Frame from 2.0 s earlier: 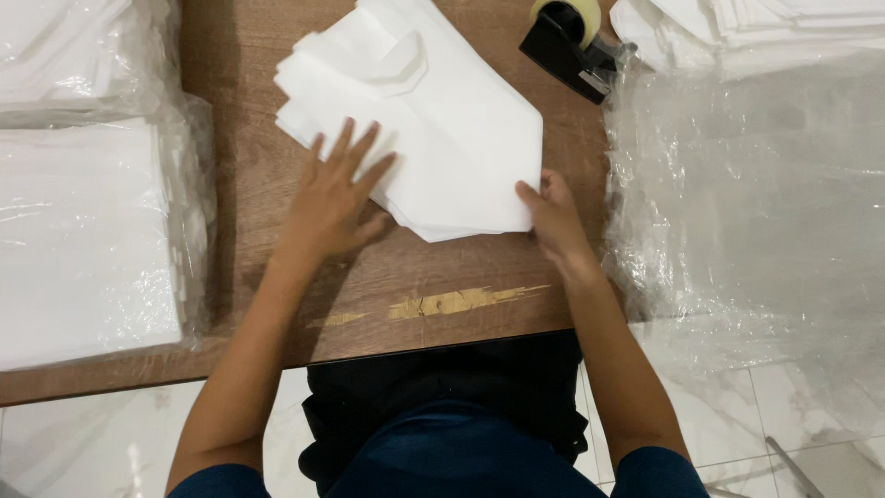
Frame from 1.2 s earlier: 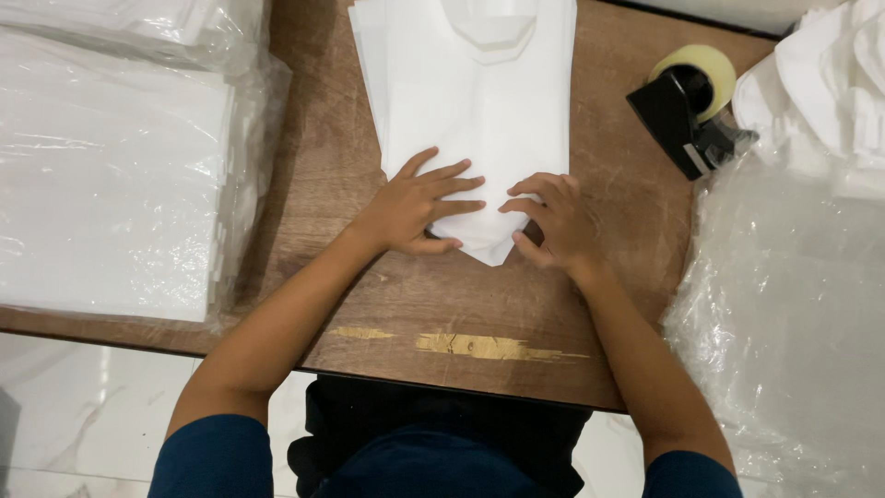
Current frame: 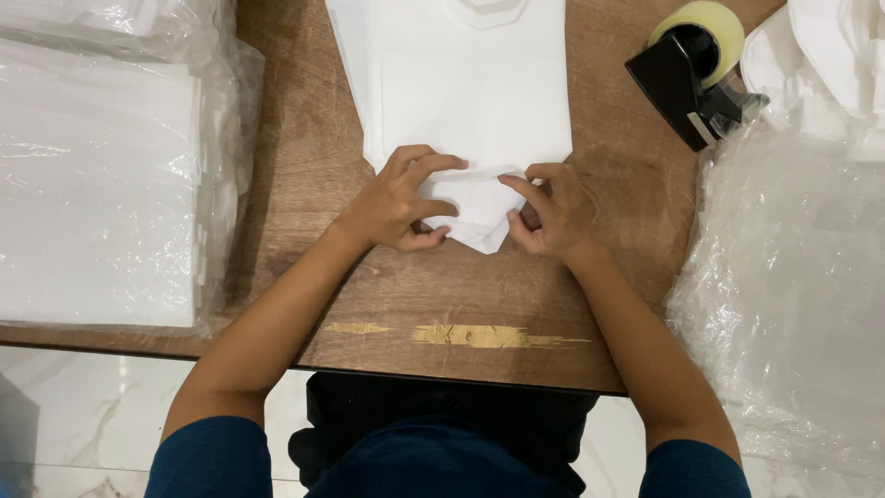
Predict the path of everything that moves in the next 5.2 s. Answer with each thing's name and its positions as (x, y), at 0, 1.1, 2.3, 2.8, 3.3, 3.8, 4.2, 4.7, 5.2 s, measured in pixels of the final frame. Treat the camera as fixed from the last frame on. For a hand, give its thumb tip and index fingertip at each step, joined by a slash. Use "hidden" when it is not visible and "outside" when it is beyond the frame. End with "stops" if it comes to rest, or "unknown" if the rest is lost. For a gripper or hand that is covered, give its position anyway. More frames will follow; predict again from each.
stack of white tote bags: (463, 100) (463, 94) (471, 93) (464, 90) (468, 87) (463, 77) (462, 172) (471, 233) (468, 240)
left hand: (455, 224)/(451, 212) (454, 218)/(440, 212) (469, 229)/(460, 218) (460, 211)/(450, 204) (461, 215)/(449, 214) (460, 233)/(458, 225) (378, 122)/(326, 94) (336, 101)/(310, 77) (330, 87)/(347, 42)
right hand: (509, 208)/(501, 178) (505, 209)/(512, 219) (533, 179)/(540, 202) (506, 206)/(517, 202) (519, 208)/(525, 211) (501, 202)/(499, 192) (528, 303)/(513, 297) (584, 116)/(625, 72) (526, 91)/(536, 49)

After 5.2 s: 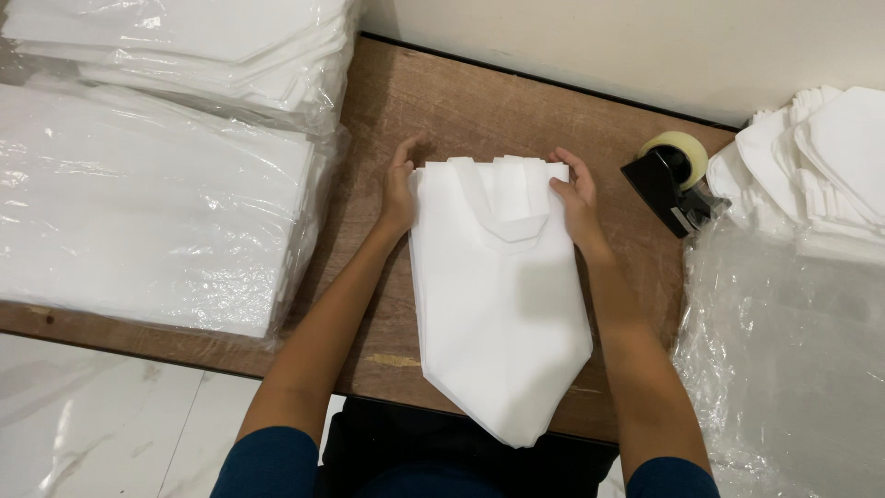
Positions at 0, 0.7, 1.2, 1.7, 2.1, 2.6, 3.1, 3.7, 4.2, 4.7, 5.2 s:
stack of white tote bags: (499, 290) (499, 295) (497, 296) (504, 294) (520, 284) (529, 293) (504, 296) (520, 274) (516, 262) (521, 268) (512, 266)
left hand: (407, 161)/(423, 132) (427, 171)/(432, 157) (455, 318)/(419, 266) (458, 314)/(416, 270) (545, 420)/(508, 371) (507, 377)/(548, 339) (445, 376)/(475, 308) (468, 327)/(443, 291) (462, 291)/(431, 252) (465, 277)/(432, 237) (467, 192)/(437, 155)
right hand: (552, 179)/(559, 151) (571, 199)/(596, 173) (549, 277)/(580, 282) (539, 270)/(560, 243) (561, 248)/(549, 226) (554, 245)/(532, 204) (515, 244)/(524, 215) (554, 240)/(567, 236) (577, 264)/(598, 238) (578, 270)/(602, 234) (582, 216)/(609, 193)

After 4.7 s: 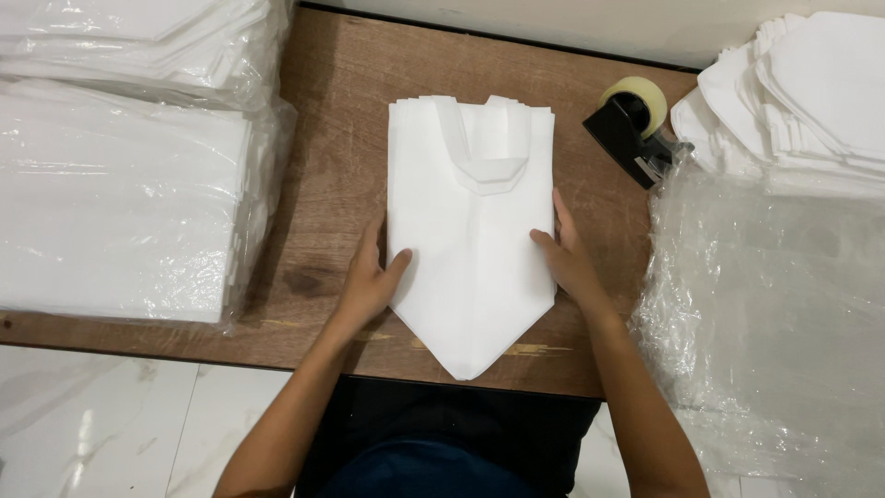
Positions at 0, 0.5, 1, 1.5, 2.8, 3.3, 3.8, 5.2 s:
stack of white tote bags: (472, 231) (470, 228) (474, 227) (469, 229) (462, 239) (434, 249) stops
white tote bag: (832, 80) (832, 80) (832, 80) (832, 80) (832, 80) (832, 80) outside hidden
left hand: (412, 245)/(379, 208) (414, 158)/(380, 123) (414, 163)/(390, 125) (402, 170)/(375, 131) (464, 224)/(446, 176) (457, 226)/(448, 189) (721, 157)/(738, 143) (747, 41)/(749, 44)
right hand: (532, 229)/(557, 190) (537, 174)/(565, 147) (521, 178)/(551, 139) (528, 185)/(566, 159) (483, 213)/(520, 170) (719, 170)/(751, 135) (825, 164)/(822, 139) (770, 323)/(811, 264)

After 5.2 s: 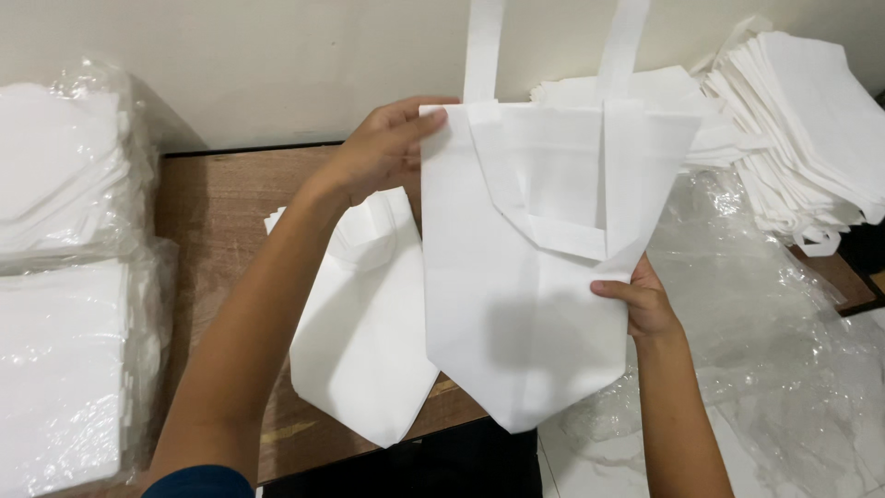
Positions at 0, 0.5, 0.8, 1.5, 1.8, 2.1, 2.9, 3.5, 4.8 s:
white tote bag: (536, 256) (482, 312) (442, 285) (353, 238) (404, 187) (412, 224) (365, 316) (361, 308) (365, 293)
left hand: (446, 113)/(465, 113) (392, 211)/(416, 210) (357, 190)/(303, 127) (289, 192)/(252, 168) (407, 315)/(361, 253) (285, 223)/(153, 149) (294, 265)/(276, 244) (299, 270)/(270, 238) (372, 277)/(358, 243)
right hand: (596, 288)/(604, 237) (542, 298)/(538, 249) (503, 294)/(498, 246) (408, 322)/(453, 252) (377, 307)/(438, 226) (458, 252)/(480, 205) (404, 257)/(422, 219) (397, 256)/(397, 236) (586, 185)/(585, 148)

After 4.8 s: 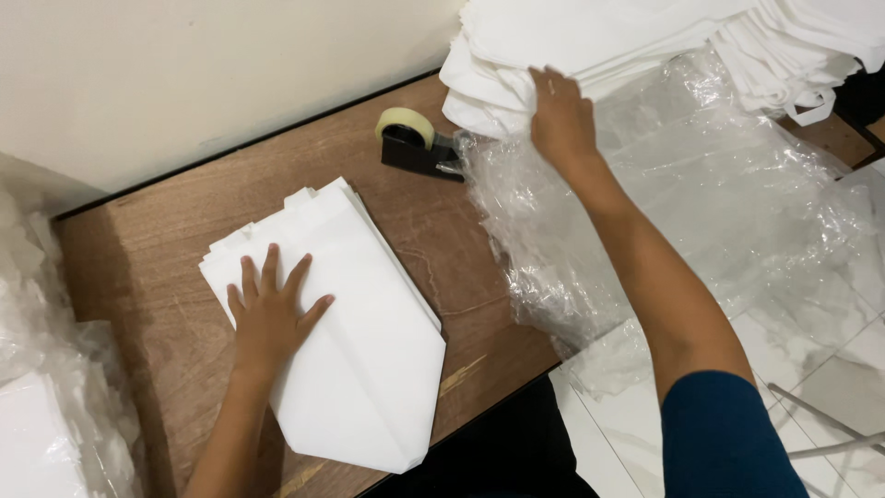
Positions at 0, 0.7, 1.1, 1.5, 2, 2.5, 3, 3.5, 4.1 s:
white tote bag: (588, 28) (564, 111) (572, 191) (583, 180) (484, 146) (359, 331) (331, 342) stops
left hand: (333, 296)/(307, 260) (499, 158)/(541, 129) (507, 261)/(534, 253) (532, 333)/(532, 243) (372, 294)/(370, 237) (229, 318)/(231, 302) (303, 317)/(282, 283) stops
right hand: (543, 116)/(531, 72) (574, 158)/(565, 156) (693, 163)/(665, 147) (613, 185)/(640, 141) (516, 238)/(627, 129) (402, 292)/(379, 234) (356, 318)/(330, 267) (326, 327)/(334, 273) (398, 443)/(360, 431)

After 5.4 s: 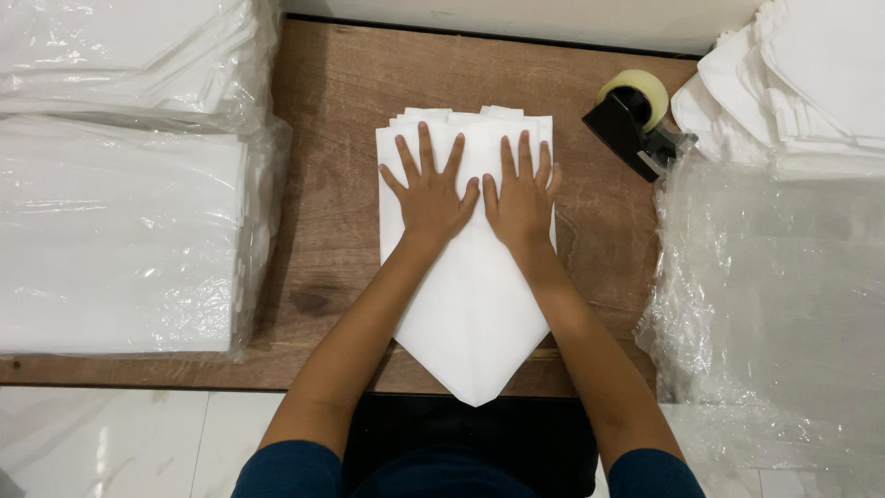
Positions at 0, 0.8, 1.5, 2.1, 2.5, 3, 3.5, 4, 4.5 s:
white tote bag: (837, 69) (837, 69) (837, 69) (837, 69) (837, 69) (837, 69) outside (855, 172) (822, 244)
left hand: (475, 179)/(460, 138) (474, 231)/(482, 194) (469, 301)/(470, 259) (469, 301)/(468, 258) (472, 299)/(469, 255) (469, 305)/(468, 255) (591, 280)/(641, 220) (754, 191)/(808, 181) (685, 333)/(724, 285)
right hand: (486, 176)/(504, 142) (432, 343)/(440, 287) (488, 264)/(488, 223) (489, 177)/(496, 141) (480, 304)/(474, 260) (698, 188)/(703, 161) (840, 193)/(829, 162) (847, 241)/(850, 231) outside

